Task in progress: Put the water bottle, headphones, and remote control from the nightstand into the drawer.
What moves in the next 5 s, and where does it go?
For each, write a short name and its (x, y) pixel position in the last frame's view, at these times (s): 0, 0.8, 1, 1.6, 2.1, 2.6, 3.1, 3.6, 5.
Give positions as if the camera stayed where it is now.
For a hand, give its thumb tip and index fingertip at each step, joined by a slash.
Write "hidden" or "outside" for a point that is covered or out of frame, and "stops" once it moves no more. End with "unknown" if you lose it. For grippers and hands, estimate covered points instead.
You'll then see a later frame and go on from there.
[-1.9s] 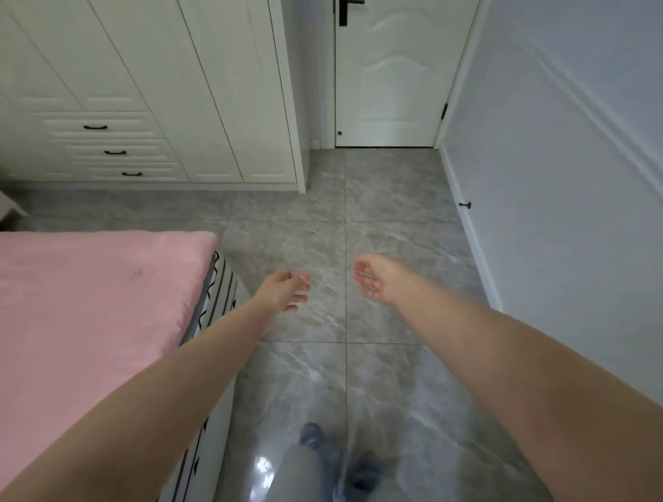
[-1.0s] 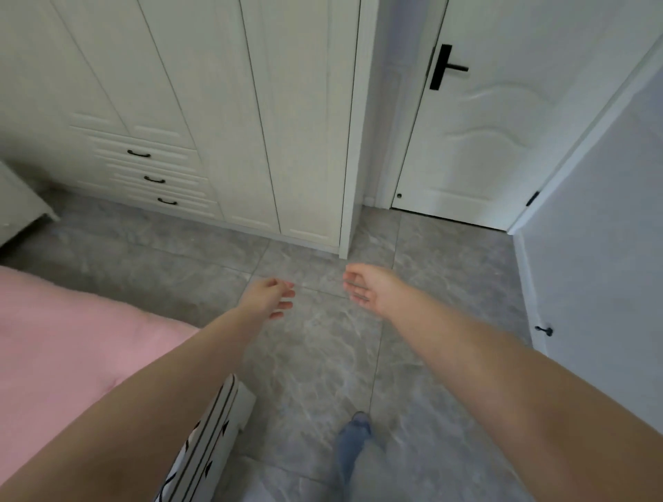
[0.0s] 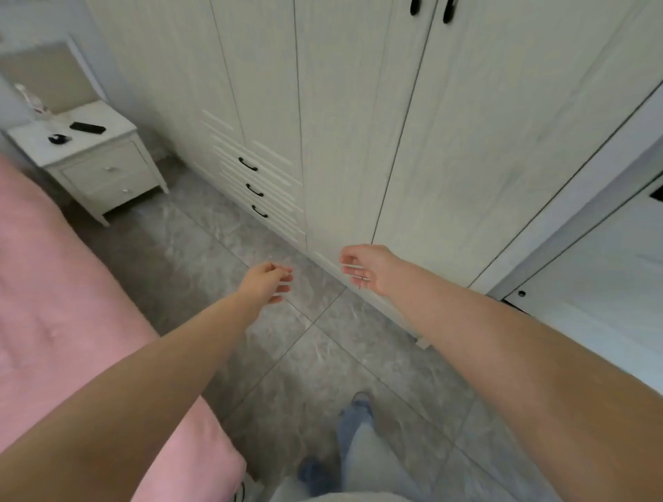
left hand: (283, 272)/(291, 271) (201, 186)/(207, 184) (160, 162)/(164, 160) (105, 116)/(109, 117) (45, 106)/(48, 102) outside (6, 82)/(7, 81) (6, 94)/(9, 94) (36, 121)/(31, 116)
right hand: (340, 258)/(341, 254) (235, 166)/(236, 164) (201, 141)/(201, 138) (134, 103)/(133, 103) (90, 94)/(91, 94) (41, 74)/(42, 72) (49, 73)/(49, 75) (36, 84)/(39, 87) (49, 118)/(52, 112)

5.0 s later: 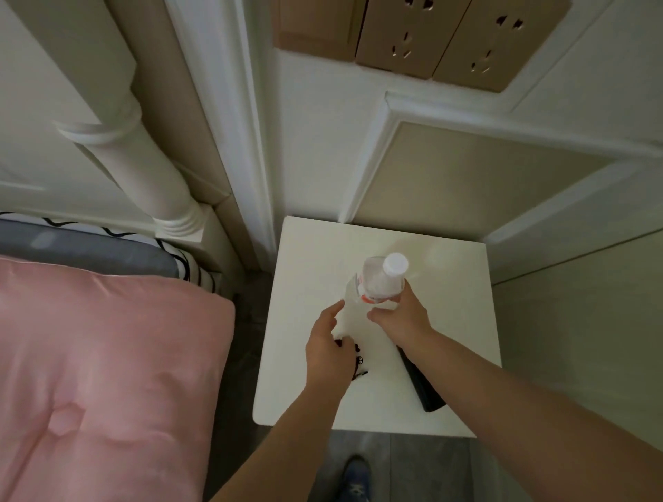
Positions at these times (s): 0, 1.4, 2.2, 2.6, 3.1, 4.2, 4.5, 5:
clear water bottle with red label: (375, 283) (311, 207) (311, 203) (298, 209) stops
left hand: (342, 336)/(343, 301) (289, 335)/(287, 294) (285, 335)/(288, 297) (287, 336)/(291, 297) (301, 383)/(302, 385) outside/(344, 464) (331, 469)/(343, 429) (323, 466)/(342, 425)
right hand: (372, 314)/(389, 278) (288, 227)/(317, 209) (283, 226)/(311, 202) (295, 262)/(321, 229) (339, 365)/(338, 358) (379, 484)/(373, 441) (366, 459)/(363, 417) (367, 444)/(363, 411)

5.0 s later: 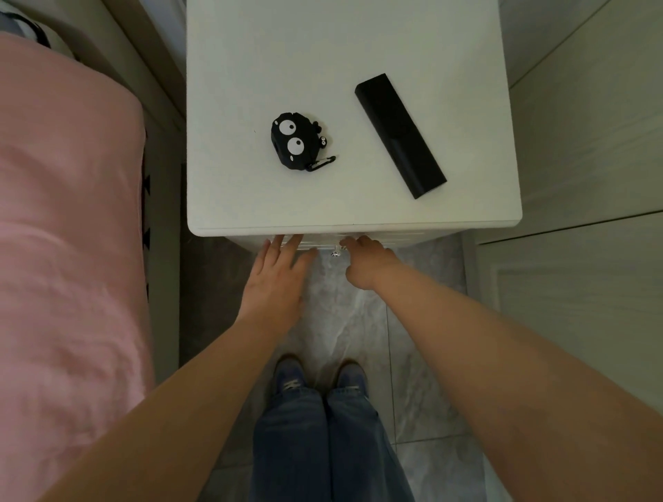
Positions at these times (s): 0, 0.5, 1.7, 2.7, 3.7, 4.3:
black earphone case with cartoon eyes: (296, 141) (296, 141) (296, 141) (300, 134) (321, 167) (316, 295)
black remote control: (401, 136) (401, 136) (401, 136) (390, 122) (372, 146) (393, 280)
white-fronted wooden nightstand drawer: (338, 241) (353, 257) (354, 301) stops
left hand: (298, 288)/(314, 239) (312, 299)/(313, 251) (325, 348)/(314, 347) (308, 157)/(295, 120) (344, 191)/(312, 145) (334, 305)/(304, 272)
right hand: (351, 268)/(344, 240) (367, 285)/(358, 256) (389, 377)/(384, 337) (399, 180)/(405, 102) (383, 177)/(390, 97) (403, 310)/(383, 259)

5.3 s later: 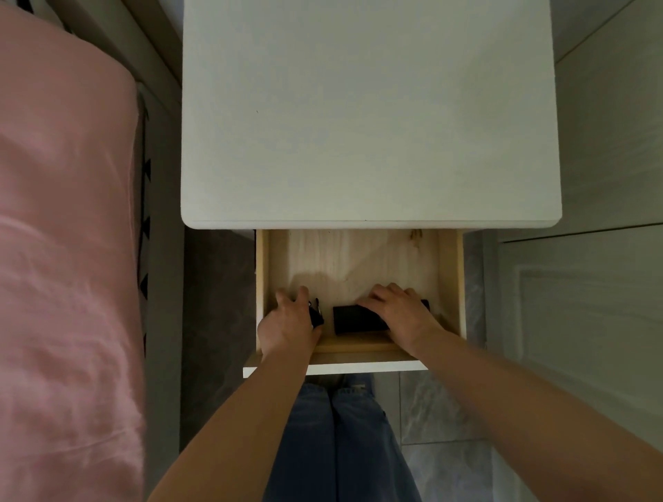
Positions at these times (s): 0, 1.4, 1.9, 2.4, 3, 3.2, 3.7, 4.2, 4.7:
black earphone case with cartoon eyes: (313, 315) (317, 373) (317, 373) (317, 373) (317, 373) (317, 373) (317, 373) hidden hidden
black remote control: (377, 318) (429, 359) (429, 359) (429, 359) (429, 359) (429, 359) (429, 359) hidden hidden
white-fronted wooden nightstand drawer: (358, 305) (358, 305) (363, 304) (368, 304) (368, 290) (369, 276) (368, 251) (365, 241) (363, 232)
left hand: (319, 324)/(299, 292) (334, 373)/(342, 362) unknown
right hand: (392, 321)/(356, 294) (396, 379)/(392, 368) unknown

